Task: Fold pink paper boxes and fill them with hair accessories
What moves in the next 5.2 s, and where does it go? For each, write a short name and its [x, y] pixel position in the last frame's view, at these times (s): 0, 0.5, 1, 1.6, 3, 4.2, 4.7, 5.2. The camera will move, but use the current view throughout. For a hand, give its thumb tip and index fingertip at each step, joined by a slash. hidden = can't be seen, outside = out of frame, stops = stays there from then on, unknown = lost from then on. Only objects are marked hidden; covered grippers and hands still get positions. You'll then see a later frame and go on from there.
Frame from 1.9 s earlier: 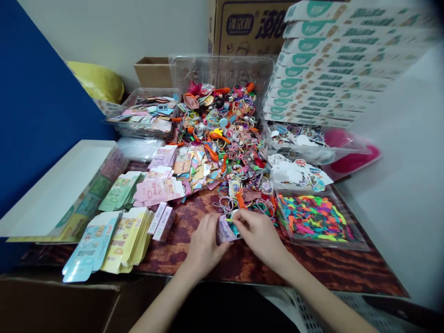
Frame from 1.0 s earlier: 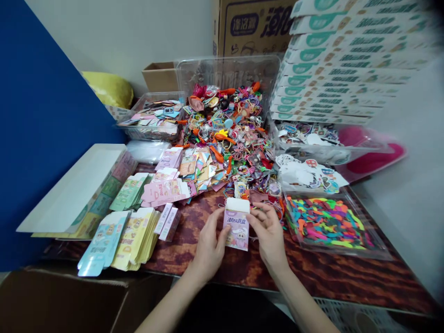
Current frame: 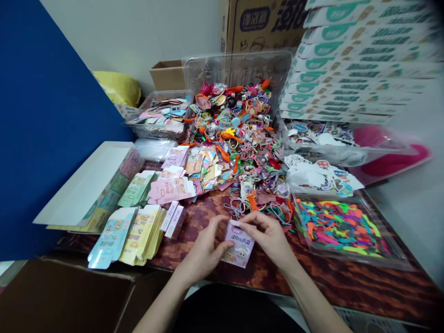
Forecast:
lilac paper box: [238, 245] [235, 246] [233, 246] [223, 252] [183, 222] stops
lilac paper box: [176, 156] [176, 156] [176, 156] [176, 156] [176, 144] [231, 199] [235, 252] [244, 243]
left hand: [230, 241]/[229, 222] [229, 240]/[229, 222] [227, 239]/[226, 219] [219, 239]/[226, 226] [180, 152]/[170, 142] [229, 218]/[222, 193] [243, 255]/[246, 244] [235, 233]/[236, 229]
right hand: [238, 224]/[239, 226] [239, 223]/[239, 228] [237, 222]/[236, 229] [228, 235]/[220, 230] [231, 235]/[227, 236] [233, 202]/[235, 207] [241, 229]/[239, 239] [252, 222]/[247, 216]

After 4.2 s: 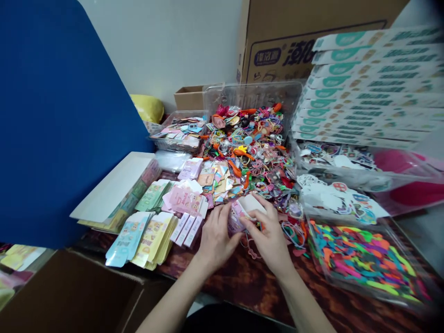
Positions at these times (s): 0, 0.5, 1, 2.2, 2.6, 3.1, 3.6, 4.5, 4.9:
lilac paper box: [242, 213] [245, 264] [254, 257] [244, 258] [246, 264] [245, 263] [242, 267] [244, 266] [247, 246]
left hand: [239, 232]/[234, 206] [252, 270]/[256, 262] [245, 247]/[246, 244] [235, 253]/[237, 233] [237, 256]/[242, 238] [238, 256]/[241, 236] [238, 257]/[239, 237] [239, 253]/[244, 232] [239, 241]/[239, 219]
right hand: [244, 215]/[245, 221] [251, 243]/[249, 254] [263, 238]/[257, 232] [255, 247]/[250, 245] [250, 240]/[252, 244] [247, 236]/[253, 243] [252, 242]/[250, 249] [253, 249]/[241, 237] [256, 227]/[252, 221]

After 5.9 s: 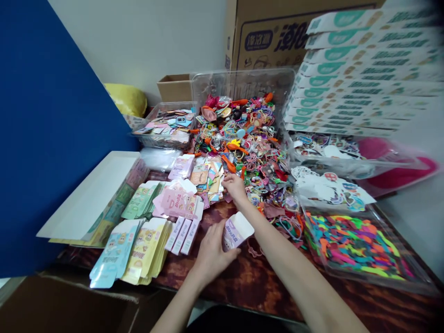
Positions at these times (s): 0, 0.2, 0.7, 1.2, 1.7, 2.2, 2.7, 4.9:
lilac paper box: [236, 232] [234, 231] [231, 225] [239, 238] [246, 238] [239, 231] [238, 230] [259, 239]
orange paper card: hidden [228, 183] [248, 208] [258, 233] [249, 234] [242, 228] [241, 226] [263, 237]
small hair accessory: hidden hidden hidden hidden hidden [278, 191] [270, 185] hidden
left hand: [234, 250]/[228, 220] [233, 249]/[227, 220] [232, 239]/[226, 215] [236, 253]/[236, 223] [239, 251]/[240, 224] [235, 248]/[233, 220] [235, 245]/[232, 218] [253, 248]/[254, 225]
right hand: [222, 178]/[223, 179] [223, 175]/[224, 176] [264, 204]/[260, 194] [272, 235]/[268, 224] [278, 213]/[272, 213] [278, 195]/[280, 192] [274, 192]/[275, 190] [352, 205]/[346, 201]

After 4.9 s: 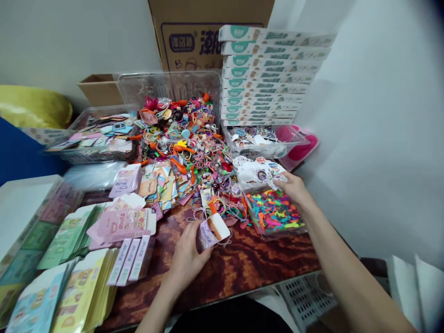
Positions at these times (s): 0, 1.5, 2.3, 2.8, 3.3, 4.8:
lilac paper box: [212, 232] [218, 234] [215, 232] [206, 231] [213, 230] [204, 253]
white cartoon sticker: [279, 176] [280, 201] [225, 221] hidden hidden hidden
left hand: [208, 243]/[205, 221] [213, 249]/[212, 223] [209, 245]/[209, 221] [199, 245]/[199, 221] [207, 236]/[201, 220] [195, 255]/[197, 232]
right hand: [273, 180]/[271, 178] [275, 200]/[278, 195] [225, 223]/[219, 218] [212, 224]/[205, 229] [215, 221]/[220, 209] [202, 238]/[204, 237]

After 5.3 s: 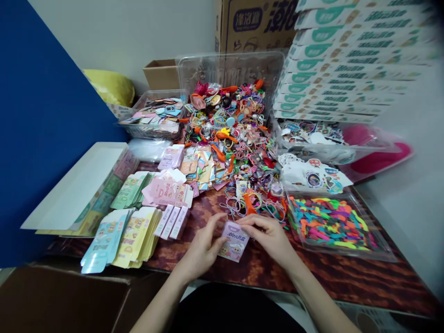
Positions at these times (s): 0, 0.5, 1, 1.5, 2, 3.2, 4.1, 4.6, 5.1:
lilac paper box: [234, 241] [231, 248] [230, 242] [231, 244] [228, 244] [184, 226] stops
lilac paper box: [171, 157] [171, 157] [171, 157] [171, 157] [171, 157] [174, 153] [228, 217] [223, 239] [229, 235]
left hand: [226, 237]/[226, 216] [224, 239]/[228, 222] [223, 235]/[225, 219] [223, 237]/[226, 218] [222, 235]/[230, 224] [179, 161]/[169, 148] [233, 239]/[231, 217] [227, 225]/[231, 224] [225, 234]/[218, 209]
right hand: [239, 227]/[235, 230] [235, 227]/[236, 234] [244, 227]/[236, 223] [245, 224]/[240, 228] [234, 231]/[229, 229] [222, 246]/[214, 244] [231, 219]/[233, 227] [231, 220]/[222, 217] [239, 217]/[241, 212]

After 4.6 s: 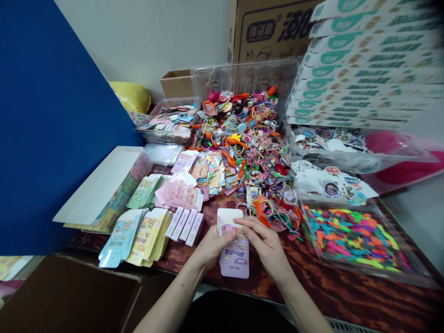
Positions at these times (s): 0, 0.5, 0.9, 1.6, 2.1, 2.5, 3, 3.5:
lilac paper box: [234, 245] [241, 241] [245, 256] [246, 259] [241, 265] [239, 261] [218, 222] [234, 234]
left hand: [239, 231]/[243, 231] [236, 240]/[229, 215] [237, 246]/[237, 233] [238, 247]/[234, 215] [238, 249]/[243, 232] [238, 244]/[244, 236] [233, 232]/[218, 206] [234, 253]/[231, 227]
right hand: [243, 226]/[234, 222] [251, 224]/[252, 219] [252, 232]/[254, 239] [247, 227]/[247, 231] [246, 244]/[239, 242] [249, 241]/[241, 240] [225, 216]/[222, 222] [217, 185]/[215, 188]

